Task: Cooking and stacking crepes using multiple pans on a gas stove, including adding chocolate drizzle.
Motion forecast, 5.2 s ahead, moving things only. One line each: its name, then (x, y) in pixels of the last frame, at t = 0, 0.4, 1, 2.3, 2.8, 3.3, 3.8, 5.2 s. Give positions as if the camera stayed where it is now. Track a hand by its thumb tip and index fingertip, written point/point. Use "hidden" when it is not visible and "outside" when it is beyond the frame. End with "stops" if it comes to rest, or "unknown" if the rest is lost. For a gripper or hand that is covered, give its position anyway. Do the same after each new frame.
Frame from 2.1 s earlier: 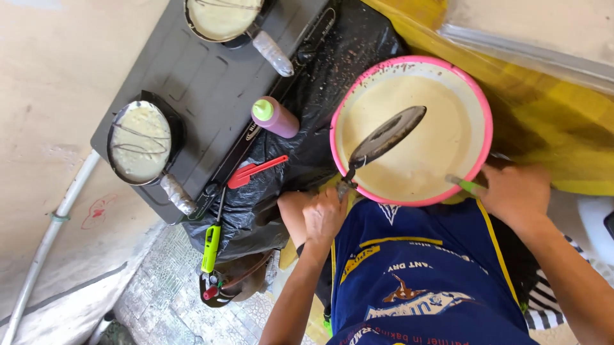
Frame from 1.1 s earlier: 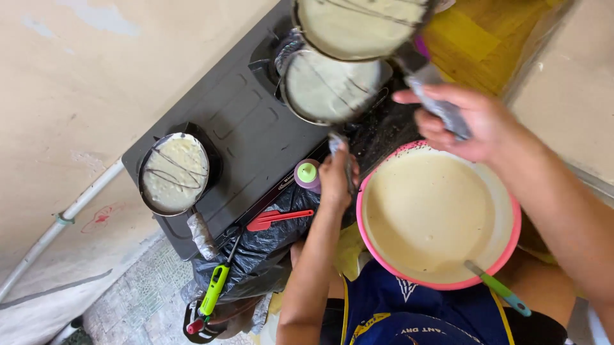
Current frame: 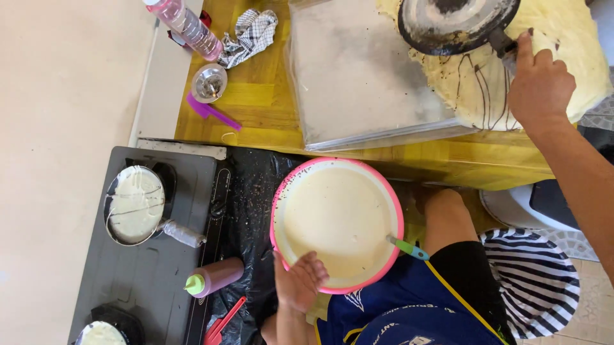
black frying pan with wrapped handle: (457, 19) (438, 18) (172, 315) (330, 264) (288, 259) outside (286, 274) (284, 233)
chocolate squeeze bottle with green cap: (216, 277) (216, 277) hidden (395, 266) (362, 222) (215, 272) stops
ladle with green handle: (406, 247) (406, 247) (406, 247) (406, 247) (406, 247) (406, 247) (396, 234) (333, 215)
left hand: (270, 254)/(310, 253) (306, 273)/(330, 276) (291, 339)/(282, 321) (345, 329)/(350, 343) (315, 344)/outside outside outside (287, 296)/(306, 308)
right hand: (517, 80)/(527, 34) (517, 60)/(526, 11) (274, 307)/(284, 328) (368, 293)/(370, 255) (328, 246)/(341, 203) (217, 296)/(206, 266) (416, 228)/(427, 237) (390, 218)/(369, 206)

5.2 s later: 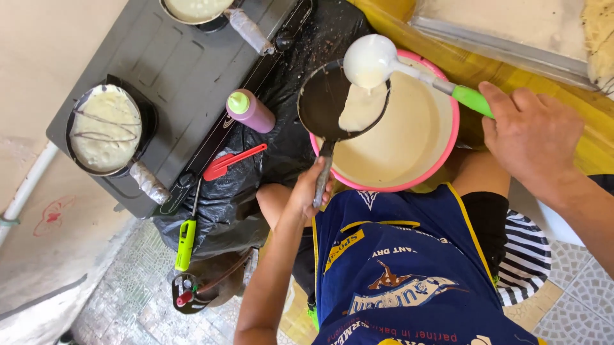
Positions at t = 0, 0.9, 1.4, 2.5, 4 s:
black frying pan with wrapped handle: (343, 101) (401, 120) (414, 105) (366, 103) (344, 99)
ladle with green handle: (436, 83) (455, 102) (491, 91) (413, 109) (378, 125)
left hand: (322, 158)/(333, 178) (373, 149)/(369, 175) (375, 180)/(375, 194) (329, 179)/(313, 189) (333, 186)/(313, 190)
right hand: (492, 115)/(485, 88) (503, 138)/(504, 109) (533, 141)/(539, 111) (422, 128)/(424, 128) (405, 148)/(394, 136)

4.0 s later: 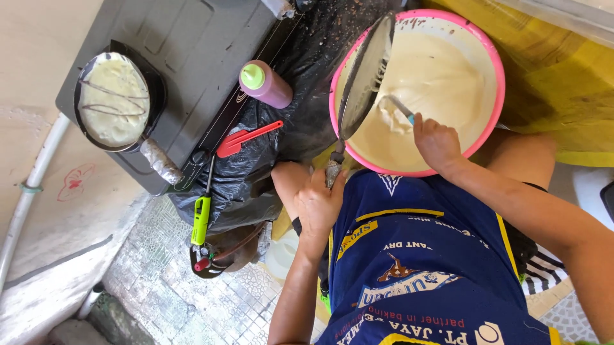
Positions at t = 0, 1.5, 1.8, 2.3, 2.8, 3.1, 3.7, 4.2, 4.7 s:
black frying pan with wrapped handle: (366, 79) (370, 91) (356, 94) (344, 93) (348, 93) (349, 94) (334, 94) (337, 97) (327, 97)
ladle with green handle: (403, 110) (433, 131) (425, 102) (390, 145) (458, 153) (425, 132) (449, 83) (457, 158) (433, 144)
left hand: (348, 175)/(327, 178) (347, 183)/(356, 197) (338, 190)/(350, 205) (330, 193)/(343, 206) (332, 192)/(345, 207) (333, 191)/(346, 207) (323, 196)/(338, 210) (323, 201)/(338, 214) (317, 201)/(332, 215)
right hand: (429, 131)/(419, 118) (450, 155)/(445, 140) (435, 122)/(433, 103) (412, 162)/(401, 145) (498, 175)/(477, 157) (451, 149)/(438, 136) (474, 116)/(468, 94) (473, 174)/(478, 177) (451, 164)/(449, 161)

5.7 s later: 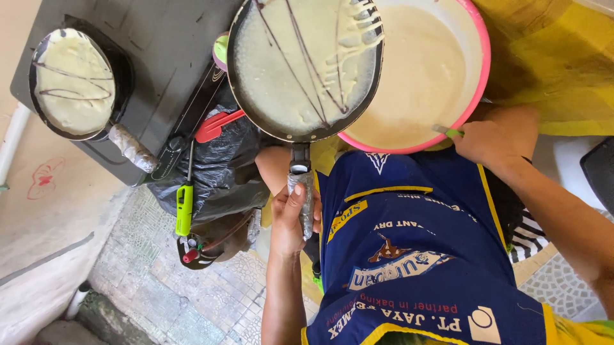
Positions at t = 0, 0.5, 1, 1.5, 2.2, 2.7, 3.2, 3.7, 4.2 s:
black frying pan with wrapped handle: (305, 62) (39, 161) (48, 181) (66, 88) (74, 90) stops
black frying pan with wrapped handle: (74, 83) (74, 83) (5, 77) outside outside outside outside (153, 167) (332, 111)
chocolate squeeze bottle with green cap: (222, 52) (222, 52) (222, 52) (222, 52) (222, 52) (222, 52) (229, 54) (237, 56) (409, 137)
ladle with green handle: (447, 131) (462, 141) stops
left hand: (300, 187)/(318, 196) (159, 275)/(192, 258) (116, 223)/(143, 221) (124, 136)/(147, 137) (92, 150)/(120, 138) unknown
right hand: (454, 132)/(463, 149) (296, 159)/(288, 144) (97, 116)/(111, 126) (409, 84)/(374, 73) outside outside (407, 93)/(372, 135) (232, 93)/(249, 34) (393, 157)/(387, 109)

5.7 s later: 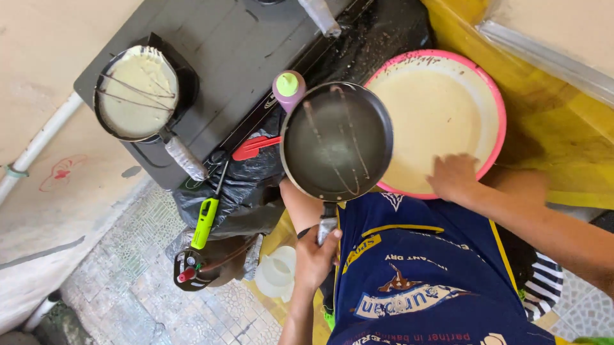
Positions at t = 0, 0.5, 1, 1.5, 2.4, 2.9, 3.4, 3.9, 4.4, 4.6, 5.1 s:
black frying pan with wrapped handle: (337, 142) (387, 129) (415, 115) (402, 98) (456, 115) (485, 125) (481, 112) (458, 106) (488, 112) (468, 106) (467, 100)
ladle with green handle: hidden (502, 133) (500, 139) (510, 96) (518, 115) (510, 123) (545, 112) (543, 103) (538, 93) (572, 92) (572, 103)
left hand: (336, 229)/(332, 244) (362, 189)/(348, 209) (380, 161)/(369, 180) (368, 152)/(369, 173) (409, 142)/(405, 169) (430, 176)/(414, 193) (424, 178)/(414, 196) (411, 175)/(407, 191) (424, 182)/(415, 198) (413, 178)/(403, 192) (407, 178)/(398, 190)
right hand: (423, 171)/(430, 162) (547, 148)/(542, 154) (562, 169)/(549, 146) (554, 133)/(553, 105) (554, 157)/(558, 129) (542, 164)/(540, 145) (571, 171)/(585, 142) (577, 162)/(596, 131) (575, 158)/(587, 123) (605, 168)/outside (605, 178)/outside

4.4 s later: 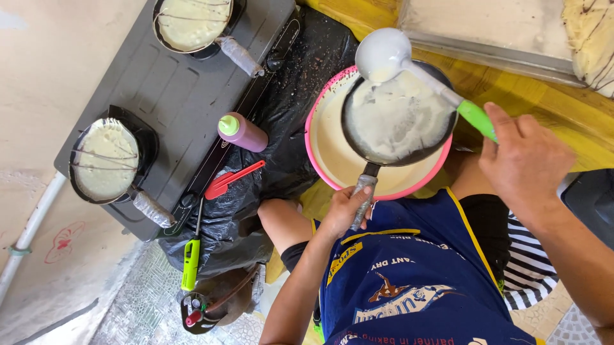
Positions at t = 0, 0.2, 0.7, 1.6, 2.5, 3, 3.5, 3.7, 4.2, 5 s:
black frying pan with wrapped handle: (194, 19) (194, 19) (194, 19) (194, 19) (183, 6) outside (497, 48) outside outside outside
black frying pan with wrapped handle: (399, 115) (381, 113) (375, 110) (367, 126) (350, 130) outside outside (203, 2) stops
ladle with green handle: (439, 89) (467, 83) (474, 90) (425, 171) (434, 180) stops
left hand: (369, 188)/(368, 203) (359, 186)/(356, 201) (350, 188)/(348, 200) (330, 186)/(309, 192) (347, 187)/(351, 202) (235, 54)/(251, 68) (208, 58)/(248, 54) (294, 113)/(333, 129) (347, 169)/(367, 180) (429, 143)/(421, 134)
right hand: (494, 138)/(490, 106) (521, 143)/(523, 105) (527, 151)/(533, 117) (449, 188)/(442, 175) (237, 42)/(249, 47) outside/(317, 10) (541, 149)/(501, 140) (612, 129)/(599, 115) outside (517, 56)/(534, 35)

